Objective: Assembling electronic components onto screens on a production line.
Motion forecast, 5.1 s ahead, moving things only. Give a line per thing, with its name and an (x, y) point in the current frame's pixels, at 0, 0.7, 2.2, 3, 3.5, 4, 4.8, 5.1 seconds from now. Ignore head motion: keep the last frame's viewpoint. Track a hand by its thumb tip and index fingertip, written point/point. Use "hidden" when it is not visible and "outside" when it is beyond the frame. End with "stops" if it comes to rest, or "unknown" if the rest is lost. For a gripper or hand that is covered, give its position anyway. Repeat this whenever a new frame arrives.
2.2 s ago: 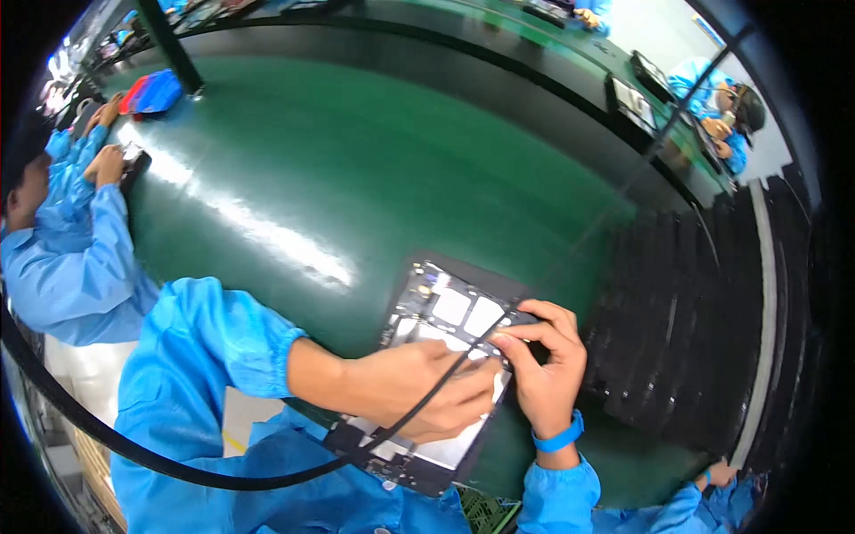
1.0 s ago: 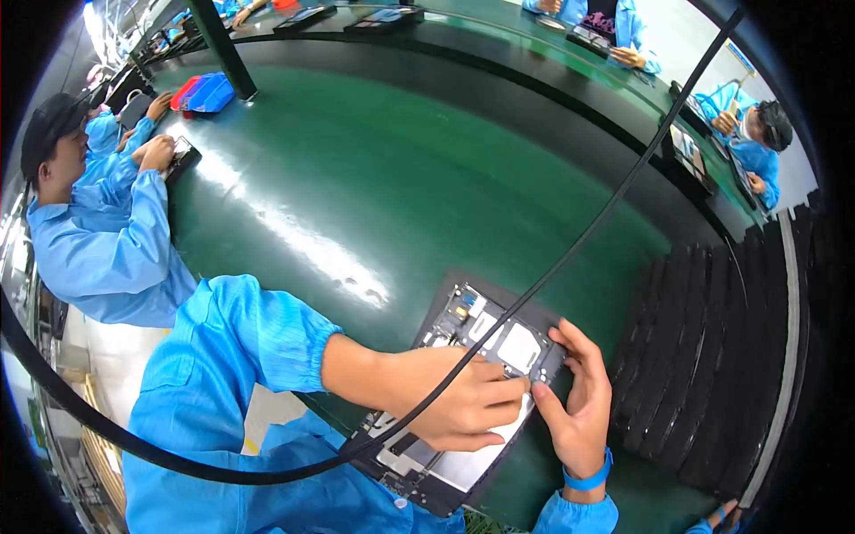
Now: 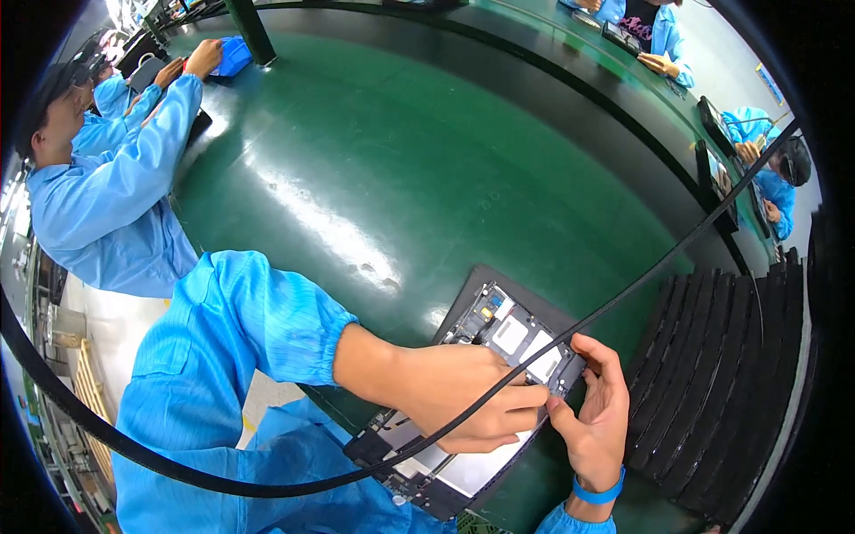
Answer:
open tablet screen assembly on black foam pad: (472, 395) (508, 400) (516, 411) (517, 405) (510, 401) (499, 398) stops
left hand: (502, 437)/(512, 410) (494, 340)/(511, 355) (439, 430)/(421, 409) (463, 396)/(456, 380) (460, 380)/(464, 370) (472, 369)/(473, 357) (478, 337)/(500, 329) (480, 336)/(503, 331)
right hand: (549, 400)/(576, 338) (580, 388)/(583, 371) (531, 387)/(525, 379) (540, 359)/(544, 357) (529, 345)/(537, 343) (529, 337)/(531, 330) (535, 336)/(536, 313) (532, 331)/(538, 310)

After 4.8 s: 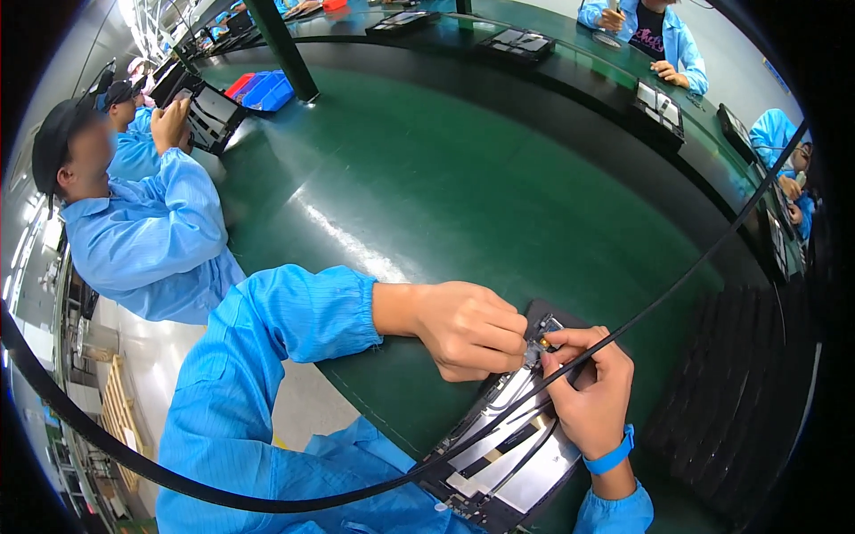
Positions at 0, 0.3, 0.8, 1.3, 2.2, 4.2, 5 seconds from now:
open tablet screen assembly on black foam pad: (514, 425) (516, 423) (533, 435) (547, 414) (604, 171) (550, 134) (550, 134)
left hand: (494, 363)/(516, 356) (497, 362)/(518, 357) (488, 381)/(512, 373) (438, 485)/(464, 486) (568, 221)/(599, 223) unknown
right hand: (550, 362)/(549, 340) (547, 357)/(551, 337) (573, 346)/(574, 326) outside (525, 500)/(530, 485) unknown

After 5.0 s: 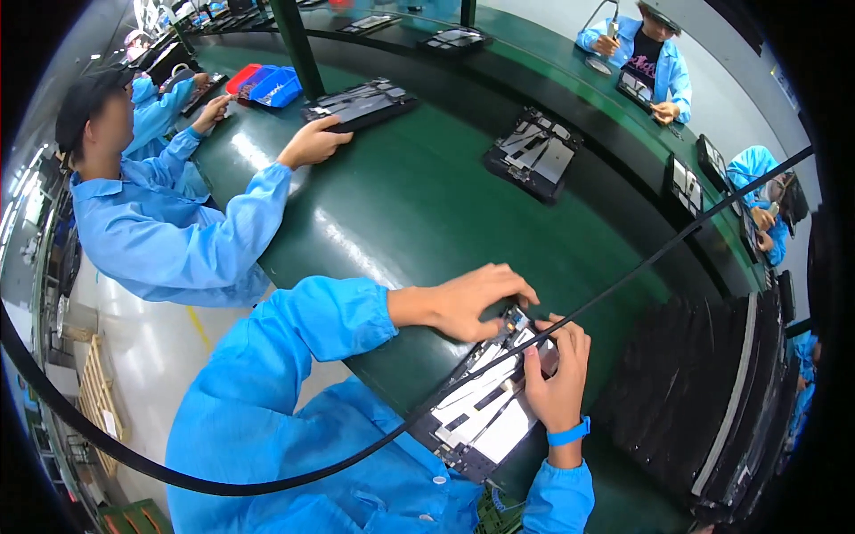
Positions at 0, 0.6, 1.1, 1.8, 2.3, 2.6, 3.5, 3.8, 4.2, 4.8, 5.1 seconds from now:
open tablet screen assembly on black foam pad: (486, 394) (499, 400) (507, 405) (504, 411) (504, 410) (502, 412) (506, 414) stops
left hand: (500, 325)/(531, 303) (489, 353)/(545, 324) (500, 358)/(557, 332) (507, 360)/(562, 349) (510, 361)/(567, 348) (510, 367)/(539, 360) (508, 385)/(523, 372) (515, 394)/(532, 389) (512, 430)/(520, 431) (522, 419)/(534, 413) (518, 422)/(532, 415)
right hand: (536, 350)/(543, 336) (534, 352)/(544, 357) (538, 356)/(547, 361) (540, 370)/(548, 373) (533, 380)/(540, 381) (530, 382)/(537, 385) (545, 393)/(550, 399) (551, 401)/(558, 405) (553, 406)/(558, 412) stops

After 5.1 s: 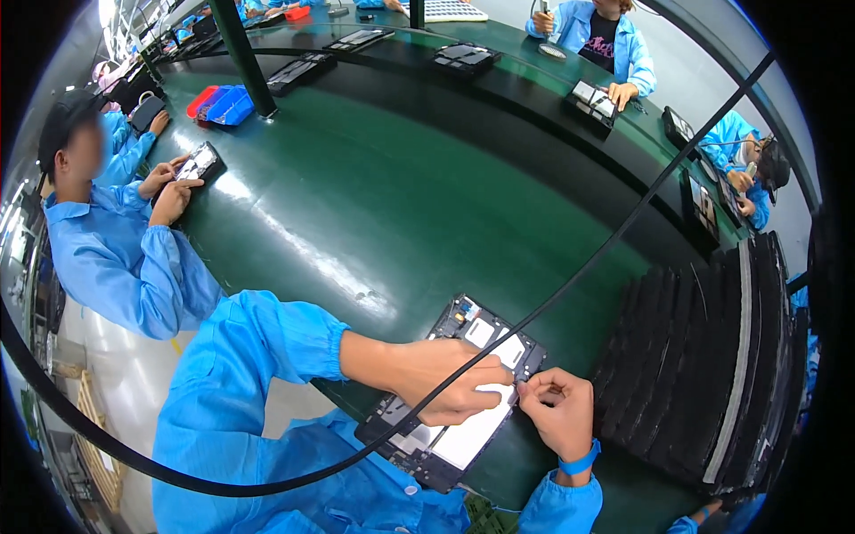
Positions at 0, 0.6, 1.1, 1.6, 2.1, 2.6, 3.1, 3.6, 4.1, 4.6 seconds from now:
open tablet screen assembly on black foam pad: (454, 394) (450, 393) (450, 394) (449, 394) (446, 396) (449, 395) (447, 393) (424, 387) stops
left hand: (467, 408)/(483, 396) (472, 416)/(476, 400) (473, 414)/(476, 399) (476, 408)/(476, 394) (475, 408)/(470, 397) (478, 412)/(467, 397) (435, 342)/(435, 337) (387, 365)/(381, 352) (359, 395)/(351, 371) (354, 424)/(353, 388)
right hand: (520, 387)/(525, 391) (519, 370)/(528, 371) (511, 363)/(517, 356) (522, 377)/(538, 335) (513, 391)/(529, 344) (518, 388)/(533, 342) (521, 381)/(534, 340) (443, 378)/(438, 363) (427, 388)/(416, 375) (441, 374)/(431, 360)

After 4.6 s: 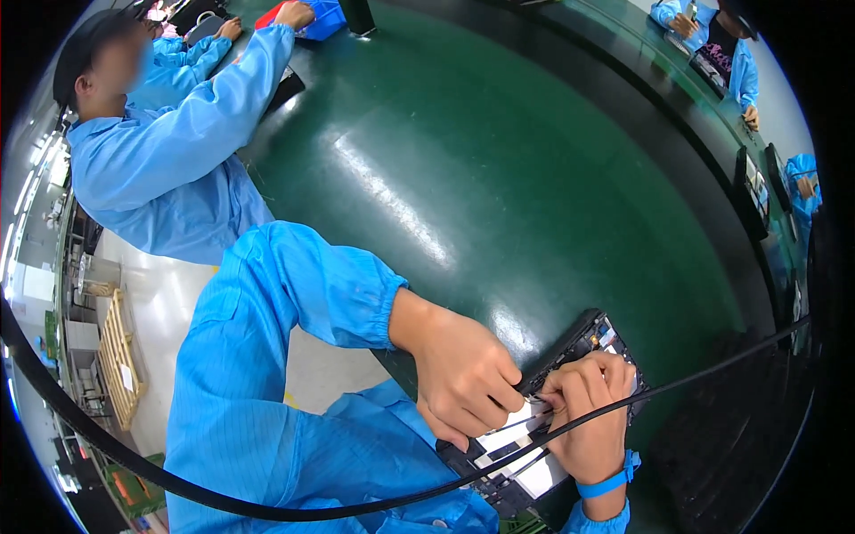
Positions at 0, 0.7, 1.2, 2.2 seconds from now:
open tablet screen assembly on black foam pad: (541, 415) (545, 407) (545, 398) (540, 387)
left hand: (463, 449)/(464, 406) (488, 416)/(492, 378) (489, 402)/(508, 372) (506, 368)/(516, 338)
right hand: (551, 403)/(552, 394) (551, 386)/(559, 380) (548, 370)/(557, 365) (557, 335)/(566, 330)

